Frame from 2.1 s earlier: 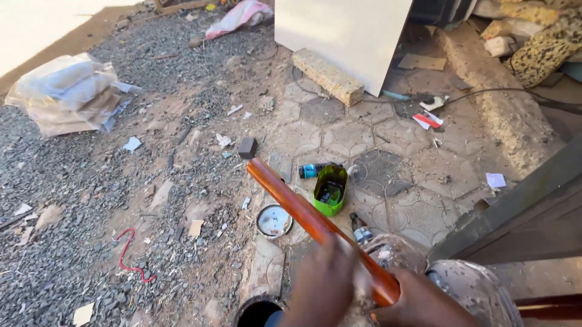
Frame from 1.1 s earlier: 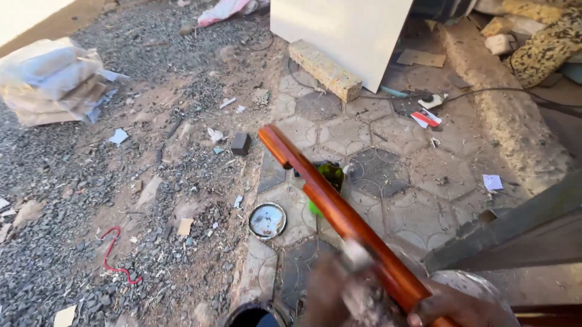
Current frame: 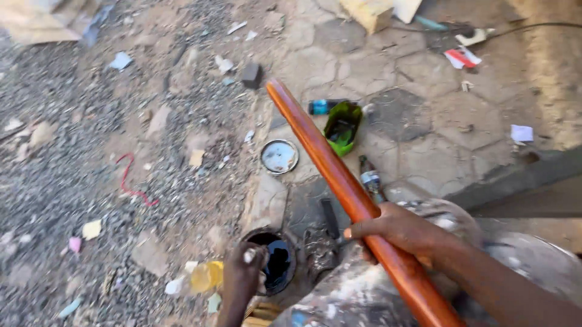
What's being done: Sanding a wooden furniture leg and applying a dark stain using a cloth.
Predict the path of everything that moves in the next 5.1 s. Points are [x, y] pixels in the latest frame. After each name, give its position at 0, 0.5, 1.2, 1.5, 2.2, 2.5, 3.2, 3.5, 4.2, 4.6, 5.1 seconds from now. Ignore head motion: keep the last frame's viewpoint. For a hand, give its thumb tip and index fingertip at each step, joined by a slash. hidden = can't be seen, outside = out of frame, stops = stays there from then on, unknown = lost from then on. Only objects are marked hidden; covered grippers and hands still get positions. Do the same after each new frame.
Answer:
reddish-brown wooden leg with round disc: [373, 232] [357, 231] [344, 227] [343, 234] [354, 228] [368, 229] [398, 171] [411, 173] [405, 165] [404, 169] [396, 165]
stained white cloth: [255, 263] [277, 257] [274, 255] [273, 250] [273, 240] [273, 238] [297, 219] [330, 193] [374, 163] [316, 193] [316, 197]
left hand: [262, 254]/[258, 253] [282, 265]/[279, 268] [269, 245]/[283, 243] [267, 239]/[276, 233] [268, 231]/[277, 223] [267, 228]/[276, 224] [287, 205]/[296, 207] [335, 187]/[334, 173] [384, 161]/[382, 154] [320, 189]/[320, 196] [317, 193]/[313, 190]
right hand: [352, 234]/[355, 234] [341, 241]/[347, 222] [334, 243]/[335, 233] [336, 247]/[339, 238] [348, 223]/[347, 230] [356, 219]/[352, 230] [414, 212]/[417, 148] [451, 177]/[447, 157] [438, 155]/[443, 127] [444, 157]/[449, 137] [433, 150]/[439, 117]

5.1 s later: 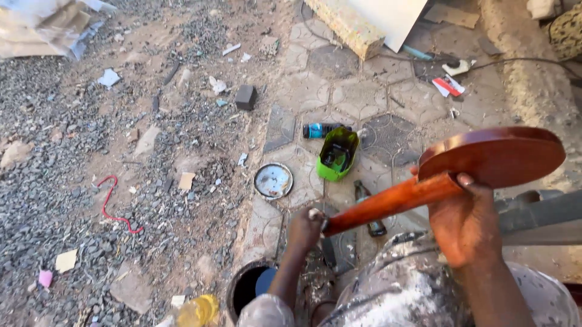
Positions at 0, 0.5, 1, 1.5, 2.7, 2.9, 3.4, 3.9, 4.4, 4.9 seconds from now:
reddish-brown wooden leg with round disc: [414, 194] [412, 197] [412, 196] [405, 208] [424, 160] [417, 177] [445, 184] [383, 147] [372, 156] [369, 157]
stained white cloth: [317, 218] [345, 211] [397, 198] [354, 212] [379, 187] [326, 225] [388, 209] [311, 213] [312, 203] [321, 191]
left hand: [319, 214]/[313, 210] [349, 209]/[343, 201] [416, 193]/[415, 186] [367, 204]/[363, 204] [402, 174]/[394, 168] [338, 218]/[334, 217] [403, 204]/[396, 182] [317, 206]/[314, 210] [319, 195]/[315, 196] [328, 178]/[328, 175]
right hand: [460, 183]/[458, 145] [456, 187]/[448, 159] [431, 190]/[439, 166] [431, 204]/[443, 180] [427, 176]/[429, 180] [451, 187]/[454, 166] [497, 185]/[503, 110] [418, 92]/[437, 55] [387, 83]/[445, 60] [398, 93]/[423, 78]

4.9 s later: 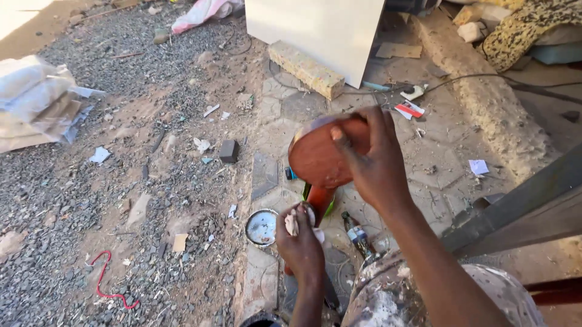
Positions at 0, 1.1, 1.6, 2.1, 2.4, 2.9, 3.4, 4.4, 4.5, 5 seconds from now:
reddish-brown wooden leg with round disc: [323, 186] [324, 197] [299, 218] [313, 214] [326, 213] [366, 201] [363, 197] [344, 211] [349, 201] [345, 211]
stained white cloth: [298, 223] [258, 317] outside outside outside [342, 229] [334, 202] [311, 226] [325, 213] [328, 241]
left hand: [302, 210]/[303, 207] [263, 308]/[251, 305] outside outside outside [344, 219]/[342, 211] [341, 195]/[342, 196] [316, 216]/[318, 212] [329, 207]/[329, 201] [338, 228]/[333, 222]
right hand: [332, 134]/[349, 121] [362, 134]/[367, 111] [330, 149]/[333, 132] [347, 136]/[355, 124] [360, 150]/[374, 120] [431, 161]/[424, 137] [422, 156]/[407, 130] [361, 140]/[401, 135] [357, 137]/[401, 138] [356, 140]/[407, 141]

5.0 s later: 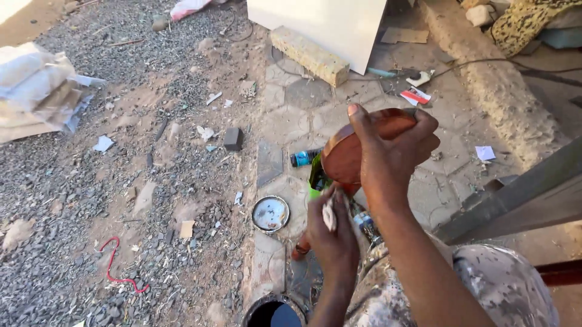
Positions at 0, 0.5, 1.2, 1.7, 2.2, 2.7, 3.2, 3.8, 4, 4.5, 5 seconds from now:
reddish-brown wooden leg with round disc: [346, 182] [343, 181] [363, 169] [367, 165] [365, 170] [357, 166] [352, 165] [349, 161] [355, 158] [365, 163] [321, 175]
stained white cloth: [329, 214] [321, 222] [313, 205] [294, 234] [329, 193] [326, 181] [300, 228] [302, 219] [332, 194] [287, 234] [290, 199]
left hand: [338, 201]/[333, 196] [326, 214]/[324, 207] [310, 192]/[311, 186] [299, 229]/[296, 228] [336, 186]/[336, 180] [333, 171]/[336, 176] [301, 214]/[295, 216] [304, 207]/[304, 209] [339, 185]/[337, 181] [286, 223]/[293, 229] [298, 185]/[302, 175]
right hand: [357, 110]/[407, 112] [354, 107]/[402, 108] [419, 118]/[428, 90] [435, 126]/[424, 91] [429, 118]/[416, 89] [418, 124]/[397, 80] [404, 118]/[389, 83] [392, 112]/[398, 87] [392, 115]/[399, 85] [403, 118]/[403, 111] [332, 128]/[332, 120]

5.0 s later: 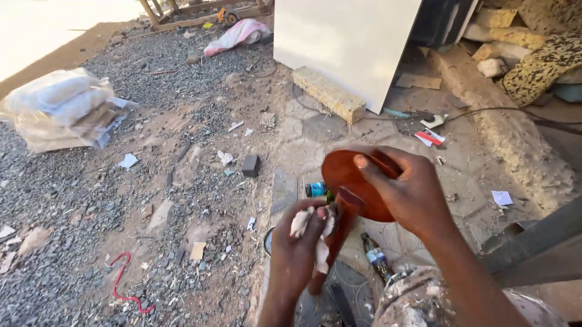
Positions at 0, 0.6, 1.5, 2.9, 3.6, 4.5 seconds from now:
reddish-brown wooden leg with round disc: [346, 209] [337, 213] [347, 216] [363, 212] [367, 213] [364, 210]
stained white cloth: [314, 230] [295, 179] [308, 193] [342, 233] [346, 211] [299, 293]
left hand: [323, 217]/[326, 207] [287, 191]/[289, 183] [311, 197]/[312, 189] [356, 221]/[358, 208] [357, 198]/[357, 189] [306, 287]/[304, 280]
right hand: [360, 165]/[359, 158] [345, 155]/[338, 148] [360, 156]/[348, 148] [383, 157]/[369, 145] [396, 150]/[382, 149] [411, 151]/[395, 143]

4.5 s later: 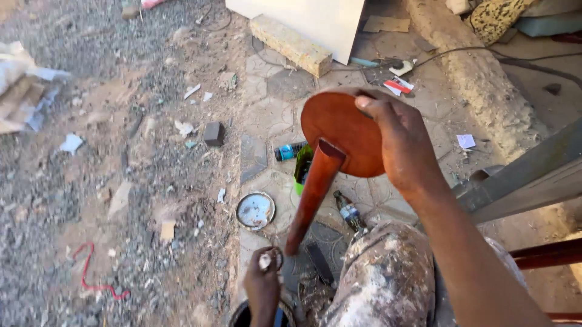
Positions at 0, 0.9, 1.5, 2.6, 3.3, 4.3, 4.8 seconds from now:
reddish-brown wooden leg with round disc: [323, 173] [316, 180] [368, 175] [373, 165] [356, 164] [337, 155] [335, 154]
stained white cloth: [268, 261] outside [308, 224] [307, 204] [338, 198] [301, 203] [303, 187]
left hand: [275, 255]/[273, 247] [276, 316]/[279, 323] [313, 213]/[307, 207] [314, 202]/[310, 202] [342, 191]/[338, 184] [301, 188]/[300, 189] [308, 179]/[305, 177]
right hand: [372, 99]/[355, 90] [393, 111]/[373, 85] [421, 103]/[450, 91] [434, 96]/[454, 83] [410, 88]/[424, 90] [397, 92]/[400, 75] [393, 92]/[378, 75]

